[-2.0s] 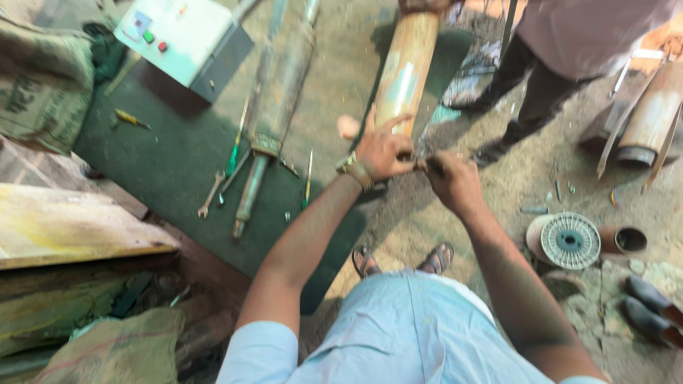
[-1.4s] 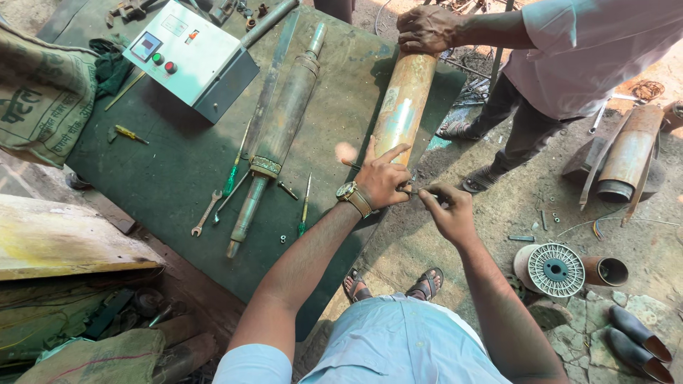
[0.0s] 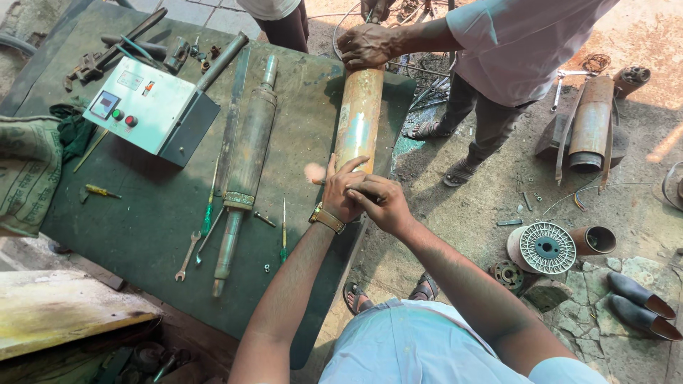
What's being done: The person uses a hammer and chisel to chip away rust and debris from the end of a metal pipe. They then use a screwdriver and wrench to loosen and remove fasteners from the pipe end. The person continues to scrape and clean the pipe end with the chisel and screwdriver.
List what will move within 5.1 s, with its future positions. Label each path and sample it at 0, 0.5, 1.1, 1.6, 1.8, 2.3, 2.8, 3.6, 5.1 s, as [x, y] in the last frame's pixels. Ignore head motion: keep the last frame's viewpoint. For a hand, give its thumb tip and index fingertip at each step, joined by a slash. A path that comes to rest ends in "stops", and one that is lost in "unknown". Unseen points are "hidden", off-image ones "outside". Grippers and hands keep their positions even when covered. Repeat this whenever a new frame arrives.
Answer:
rusty metal pipe: [360, 119] [362, 122] [364, 123] [364, 139] [366, 139] [364, 137] [364, 137] [363, 142] [364, 130]
small steel wrench: [368, 195] [368, 194] [390, 209] [382, 214] [385, 215] [386, 209] [388, 201] [397, 203] [391, 203]
left hand: [373, 194]/[370, 188] [375, 198]/[379, 184] [381, 213]/[375, 195] [374, 173]/[384, 160] [377, 173]/[385, 162] [379, 173]/[385, 165] [368, 174]/[379, 156] [363, 166]/[373, 152] [366, 168]/[374, 164]
right hand: [353, 195]/[351, 190] [359, 195]/[362, 189] [395, 217]/[393, 206] [386, 223]/[385, 215] [388, 223]/[386, 216] [392, 219]/[383, 202] [389, 206]/[387, 201] [408, 197]/[403, 199] [403, 195]/[394, 195]

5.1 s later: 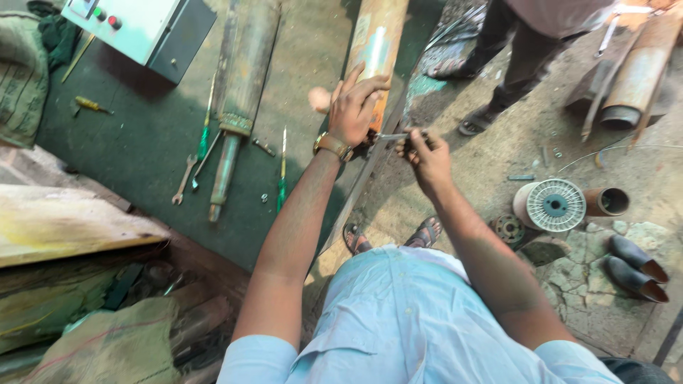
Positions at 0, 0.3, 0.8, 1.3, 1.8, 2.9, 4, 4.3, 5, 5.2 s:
rusty metal pipe: [378, 45] [378, 33] [380, 37] [378, 55] [375, 62] [376, 63] [384, 35] stops
right hand: [414, 128]/[404, 127] [412, 128]/[405, 129] [401, 135]/[400, 131] [397, 138]/[395, 136] [407, 134]/[409, 134] [401, 129]/[397, 143] [379, 145]/[367, 134] stops

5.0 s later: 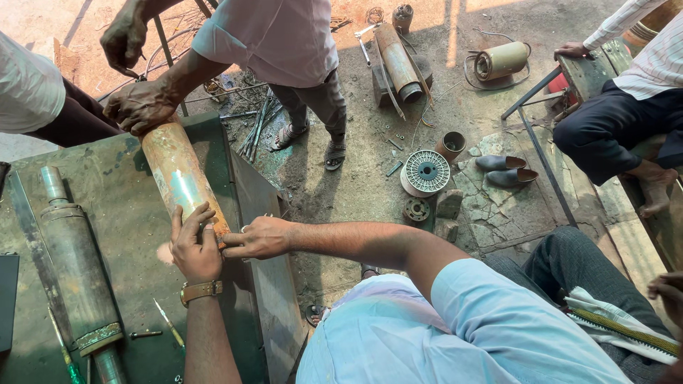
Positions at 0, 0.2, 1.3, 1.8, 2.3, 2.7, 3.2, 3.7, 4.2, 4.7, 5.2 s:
rusty metal pipe: [179, 176] [179, 176] [175, 182] [173, 189] [170, 197] [163, 204] [161, 213] [189, 226] [212, 240] [211, 237] [210, 233]
green-handled screwdriver with yellowish shaft: [173, 331] [173, 331] [173, 331] [173, 331] [173, 331] [173, 331] [183, 328] [178, 268] [288, 253] [282, 258] [280, 258]
left hand: [207, 227]/[213, 214] [207, 227]/[213, 214] [216, 219]/[220, 208] [219, 210]/[221, 201] [216, 202]/[213, 195] [217, 205]/[208, 195] [221, 213]/[205, 201] [230, 211]/[220, 196] [237, 244]/[224, 222] stops
right hand: [243, 254]/[226, 253] [242, 253]/[226, 253] [259, 243]/[245, 242] [247, 247]/[237, 240] [177, 319]/[163, 321] [166, 329]/[159, 337] [187, 351]/[199, 328] [198, 272]/[167, 251] [304, 258]/[295, 253] [293, 268]/[283, 252] [295, 269]/[284, 253]

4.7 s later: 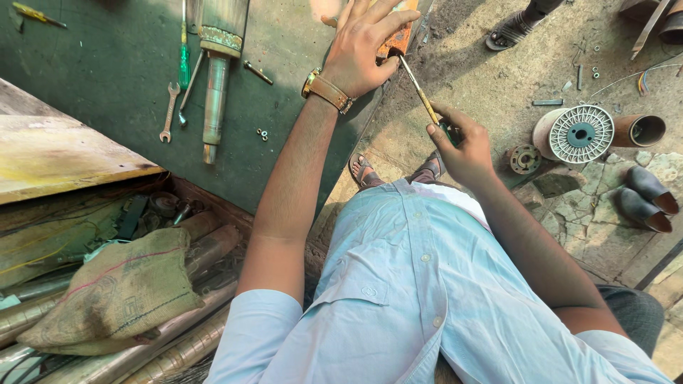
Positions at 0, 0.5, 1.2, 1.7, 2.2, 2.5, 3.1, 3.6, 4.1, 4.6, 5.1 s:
rusty metal pipe: [397, 23] [401, 18] [394, 23] [398, 22] [394, 10] [383, 9] [384, 2] [381, 8] stops
green-handled screwdriver with yellowish shaft: [431, 111] [432, 108] [430, 111] [448, 90] [457, 84] [450, 98] [448, 90] [457, 91] [446, 125] [348, 137] [273, 119]
left hand: [393, 55]/[413, 14] [397, 54]/[415, 11] [396, 53]/[414, 12] [399, 53]/[416, 13] [394, 53]/[410, 15] [392, 54]/[393, 46] [390, 57]/[385, 59] [373, 77]/[367, 80] [252, 110]/[247, 103] [242, 122]/[231, 114] [285, 100]/[271, 87]
right hand: [428, 129]/[432, 104] [429, 132]/[432, 107] [427, 136]/[431, 104] [453, 117]/[449, 89] [467, 101]/[450, 76] [453, 115]/[441, 88] [452, 108]/[444, 83] [466, 107]/[453, 80] [459, 137]/[451, 127] [362, 142]/[372, 145] [366, 120]/[370, 115]

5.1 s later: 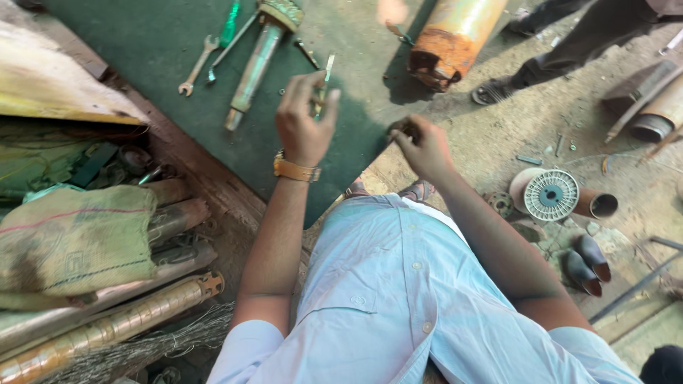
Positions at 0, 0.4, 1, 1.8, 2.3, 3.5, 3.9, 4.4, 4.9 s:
rusty metal pipe: [457, 37] [465, 29] outside outside outside outside outside [473, 4] outside
small steel wrench: hidden [443, 152] [447, 134] [486, 134] [485, 132] [488, 126] [500, 124] [488, 121] [475, 128]
left hand: [335, 92]/[326, 74] [452, 80]/[436, 28] [454, 77]/[443, 13] [490, 85]/[467, 24] [488, 83]/[469, 25] [451, 77]/[432, 33] [437, 76]/[422, 36] [430, 76]/[426, 38] [437, 73]/[432, 37]
right hand: [395, 132]/[399, 128] [440, 104]/[434, 104] [449, 80]/[438, 97] [485, 86]/[474, 99] [488, 82]/[473, 95] [478, 80]/[470, 98] [508, 88]/[500, 80] [511, 93]/[497, 89] [495, 99]/[481, 96]

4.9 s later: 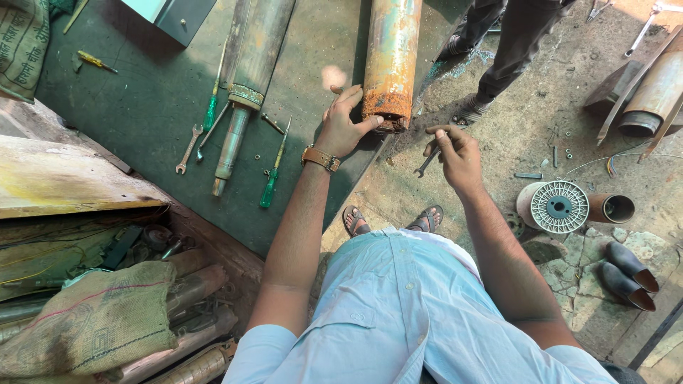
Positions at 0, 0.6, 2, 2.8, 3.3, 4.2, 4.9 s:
rusty metal pipe: [393, 55] [390, 57] [378, 33] [368, 64] [365, 86] [367, 92] [366, 96]
small steel wrench: [429, 159] [406, 150] [390, 129] [416, 137] [408, 144] [425, 164] [414, 175]
left hand: [380, 121]/[370, 94] [377, 120]/[361, 82] [367, 111]/[357, 57] [379, 96]/[387, 71] [367, 76]/[380, 59] [354, 117]/[343, 110] [351, 120]/[342, 115]
right hand: [438, 132]/[427, 132] [418, 132]/[411, 140] [370, 126]/[386, 137] [440, 116]/[428, 120] [436, 126]/[424, 129] [435, 132]/[426, 137] [396, 146]/[392, 142]

